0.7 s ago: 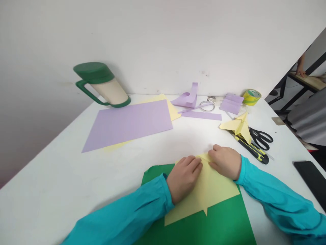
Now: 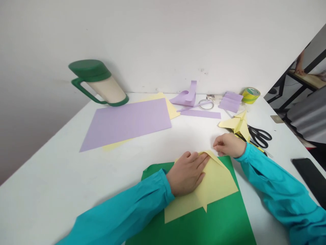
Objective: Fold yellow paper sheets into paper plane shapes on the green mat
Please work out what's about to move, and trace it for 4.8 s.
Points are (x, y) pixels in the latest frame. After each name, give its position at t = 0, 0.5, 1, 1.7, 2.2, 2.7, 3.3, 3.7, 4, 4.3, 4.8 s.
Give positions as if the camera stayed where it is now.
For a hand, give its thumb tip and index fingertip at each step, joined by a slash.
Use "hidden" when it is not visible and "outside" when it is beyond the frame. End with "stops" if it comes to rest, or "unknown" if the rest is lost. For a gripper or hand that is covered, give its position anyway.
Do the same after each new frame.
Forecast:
left hand: (206, 174)/(210, 158) (205, 174)/(207, 160) (190, 162)/(191, 168) (193, 165)/(196, 164) (193, 166)/(195, 165) (199, 169)/(204, 164) (199, 172)/(209, 160) (192, 174)/(207, 163) (188, 170)/(208, 164) (185, 169)/(205, 167) (189, 163)/(200, 166)
right hand: (215, 149)/(213, 151) (210, 154)/(213, 153) (209, 157)/(209, 150) (209, 159)/(202, 154) (209, 161)/(204, 158) (211, 160)/(208, 152) (212, 149)/(211, 152) (210, 154)/(208, 151) stops

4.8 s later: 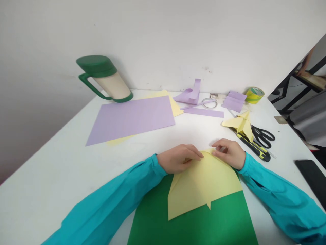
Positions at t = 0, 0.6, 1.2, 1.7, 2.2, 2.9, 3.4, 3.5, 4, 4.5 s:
folded yellow paper sheet: (205, 184) (203, 185) (219, 137) (209, 147) (204, 149) (207, 147) (208, 146) (209, 145) (204, 144) (204, 144)
left hand: (192, 160)/(203, 163) (189, 165)/(189, 157) (191, 142)/(194, 141) (189, 163)/(195, 165) (191, 165)/(201, 167) (193, 163)/(199, 162) (191, 165)/(200, 165) (191, 165)/(200, 164) (188, 167)/(198, 164) (187, 166)/(197, 165)
right hand: (213, 153)/(211, 148) (213, 159)/(206, 148) (228, 178)/(223, 188) (201, 176)/(204, 179) (200, 177)/(206, 172) (201, 173)/(207, 172) (203, 173)/(206, 172) (204, 170)/(206, 171) (205, 156)/(209, 160) (206, 155)/(212, 159)

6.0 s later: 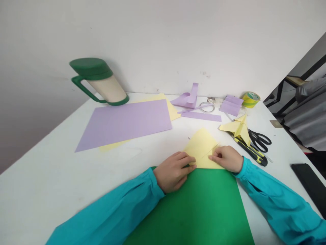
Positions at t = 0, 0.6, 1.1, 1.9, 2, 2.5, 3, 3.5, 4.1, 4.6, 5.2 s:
folded yellow paper sheet: (204, 149) (204, 149) (205, 150) (200, 151) (200, 152) (199, 151) (198, 152) stops
left hand: (188, 172)/(198, 169) (188, 171)/(198, 169) (188, 171)/(198, 169) (193, 174)/(198, 171) (194, 174)/(198, 171) (206, 212)/(205, 168) (211, 211)/(206, 168) (211, 211)/(212, 212) (209, 216)/(211, 216) (209, 215)/(212, 215) (205, 185)/(206, 180)
right hand: (209, 156)/(218, 162) (209, 159)/(220, 162) (211, 166)/(218, 165) (208, 175)/(202, 169) (218, 149)/(211, 142) (233, 134)/(235, 125) stops

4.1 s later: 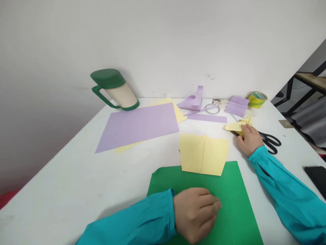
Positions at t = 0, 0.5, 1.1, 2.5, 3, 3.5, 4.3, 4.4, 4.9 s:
yellow paper plane: (239, 125) (239, 125) (240, 125) (220, 160) (229, 168) (225, 165) (233, 136) (234, 136) (229, 139)
left hand: (216, 217)/(218, 217) (216, 216)/(220, 216) (212, 186)/(213, 181) (208, 141)/(210, 138) (224, 150)/(225, 147) (222, 147)/(218, 140) (234, 128)/(234, 123) (233, 122)/(235, 124) (232, 119)/(237, 124)
right hand: (240, 135)/(241, 126) (240, 135)/(241, 126) (240, 136)/(241, 126) (247, 124)/(233, 128) (226, 148)/(224, 147) (229, 145)/(233, 145) (243, 129)/(236, 122) (243, 130)/(237, 123) (246, 123)/(242, 123)

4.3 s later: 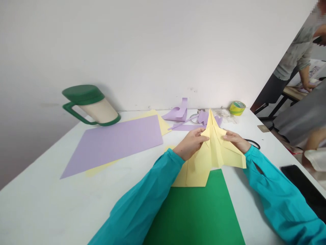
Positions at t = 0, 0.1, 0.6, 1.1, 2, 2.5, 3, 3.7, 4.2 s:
yellow paper plane: (214, 145) (214, 145) (210, 148) (214, 146) (212, 142) (210, 149) (213, 150) (211, 139) (217, 135)
left hand: (212, 138)/(213, 133) (211, 132)/(215, 133) (210, 129)/(216, 133) (215, 138)/(215, 126) (208, 145)/(209, 130) (206, 132)/(206, 126) (203, 136)/(203, 127) (203, 133)/(196, 131) (208, 148)/(204, 120)
right hand: (222, 138)/(217, 131) (222, 138)/(218, 132) (224, 132)/(221, 131) (226, 129)/(223, 127) (215, 146)/(218, 129) (216, 145)/(212, 132) (223, 145)/(220, 139) (223, 134)/(222, 130) (226, 129)/(229, 128)

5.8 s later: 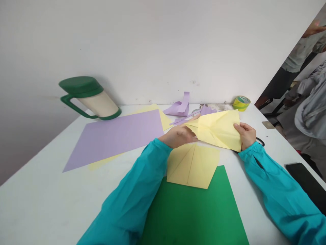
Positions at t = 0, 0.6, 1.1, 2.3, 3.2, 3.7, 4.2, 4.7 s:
yellow paper plane: (216, 129) (219, 131) (215, 115) (222, 118) (220, 124) (220, 108) (218, 119) (211, 122)
left hand: (197, 133)/(202, 115) (204, 134)/(201, 127) (204, 126)/(201, 121) (212, 145)/(210, 126) (208, 131)/(198, 131) (203, 123)/(202, 117) (198, 119)/(198, 116) (198, 119)/(199, 112)
right hand: (233, 124)/(236, 124) (232, 125)/(234, 124) (232, 123)/(227, 122) (224, 129)/(224, 126) (238, 121)/(233, 125) (234, 122)/(231, 123) (231, 124)/(234, 121) (235, 121)/(240, 117)

